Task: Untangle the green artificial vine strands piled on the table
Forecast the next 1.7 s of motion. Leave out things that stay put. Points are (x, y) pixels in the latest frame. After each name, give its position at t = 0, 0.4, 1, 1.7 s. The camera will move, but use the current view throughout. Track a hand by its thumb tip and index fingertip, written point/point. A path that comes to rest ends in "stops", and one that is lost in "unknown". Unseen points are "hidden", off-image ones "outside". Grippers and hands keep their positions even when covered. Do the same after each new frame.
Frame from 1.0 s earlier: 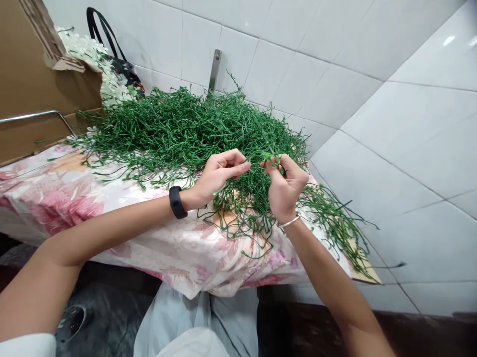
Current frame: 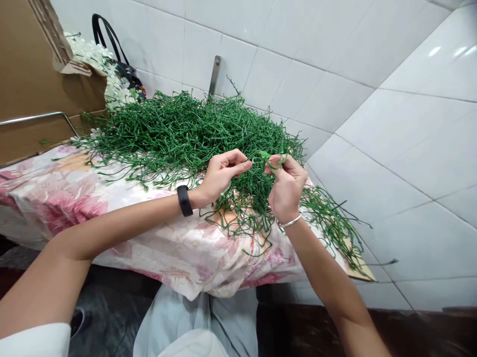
small green artificial vine sprig: (267, 160) (255, 150) (257, 156) (268, 168)
right hand: (272, 159)/(270, 162) (263, 162)/(259, 162) (262, 162)/(259, 165) (271, 154)/(273, 171)

